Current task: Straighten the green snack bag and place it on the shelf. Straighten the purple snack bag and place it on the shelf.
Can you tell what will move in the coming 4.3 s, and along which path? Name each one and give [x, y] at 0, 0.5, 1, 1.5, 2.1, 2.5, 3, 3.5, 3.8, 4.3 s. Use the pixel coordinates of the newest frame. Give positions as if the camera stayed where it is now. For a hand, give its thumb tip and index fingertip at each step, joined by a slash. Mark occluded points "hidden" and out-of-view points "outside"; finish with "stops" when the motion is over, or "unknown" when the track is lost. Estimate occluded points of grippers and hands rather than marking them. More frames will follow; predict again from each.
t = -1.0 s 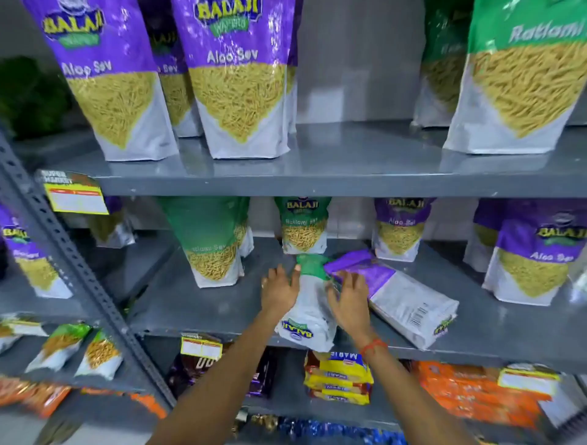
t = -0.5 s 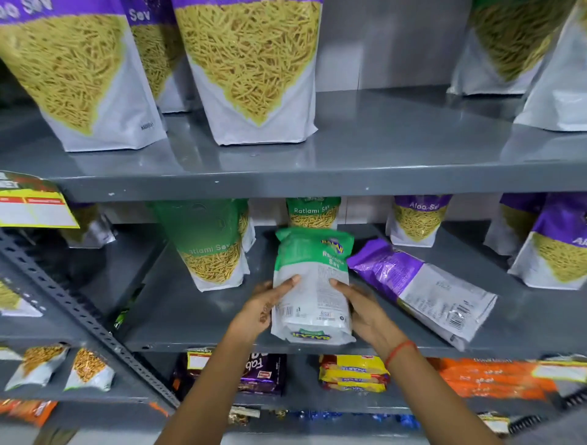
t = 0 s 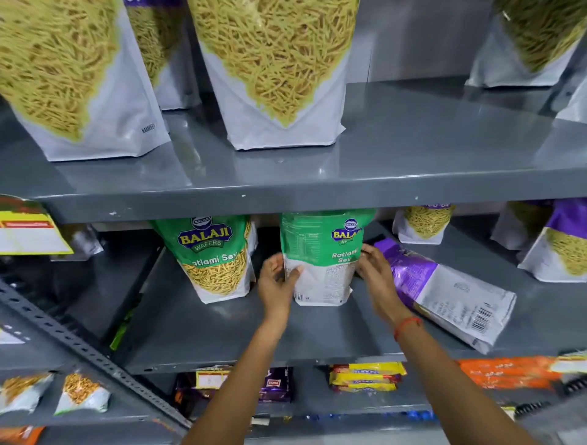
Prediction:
green Ratlami Sev snack bag: [323, 257] [326, 257] [320, 258] [321, 251] [322, 245] stops
purple Aloo Sev snack bag: [445, 294] [445, 294] [445, 294] [445, 294] [438, 292] [459, 267] [467, 245] [463, 247] [448, 243] [457, 234]
left hand: [300, 272]/[290, 257] [345, 291]/[312, 271] [296, 276]/[299, 269] [292, 253]/[287, 243] [436, 295]/[438, 312] [446, 278]/[450, 276] [444, 276]/[426, 264] [462, 279]/[447, 267] [419, 269]/[429, 253] [515, 271]/[517, 233]
right hand: [352, 260]/[353, 249] [353, 292]/[335, 289] [354, 235]/[333, 235] [359, 248]/[355, 240] [456, 252]/[457, 280] [495, 259]/[489, 259] [497, 265]/[501, 258] [472, 303]/[470, 289] [467, 276]/[477, 247] [550, 255]/[570, 230]

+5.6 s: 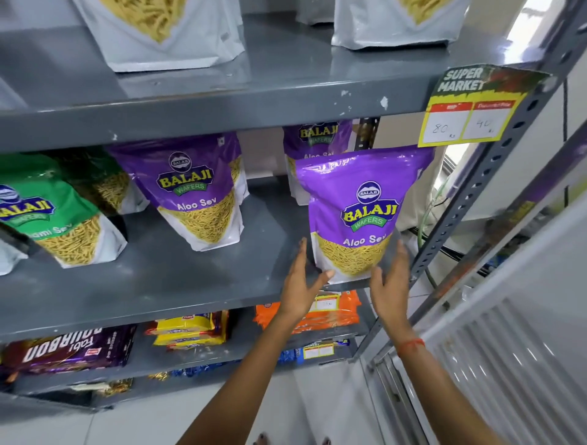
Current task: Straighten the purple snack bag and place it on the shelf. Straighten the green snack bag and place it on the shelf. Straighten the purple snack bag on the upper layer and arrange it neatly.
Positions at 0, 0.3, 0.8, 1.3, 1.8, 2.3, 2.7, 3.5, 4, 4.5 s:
green Ratlami Sev snack bag: [48, 213] [48, 213] [48, 213] [48, 213] [48, 213] [53, 243] [44, 256] outside stops
purple Aloo Sev snack bag: [188, 191] [188, 191] [213, 212] [212, 233] [208, 236] stops
green Ratlami Sev snack bag: [9, 252] [9, 252] [9, 252] [9, 252] [9, 252] [9, 252] [9, 252] outside outside outside
left hand: [333, 271]/[309, 240] [219, 232]/[166, 217] [200, 270]/[195, 250] [199, 295]/[190, 263] [21, 248]/outside [51, 304]/[43, 271] [33, 323]/[29, 287] outside outside outside
right hand: [375, 261]/[392, 240] [246, 238]/[249, 212] [225, 265]/[239, 244] [230, 280]/[245, 252] [69, 246]/[90, 219] [62, 297]/[81, 265] [54, 317]/[81, 282] outside/[11, 240] outside outside

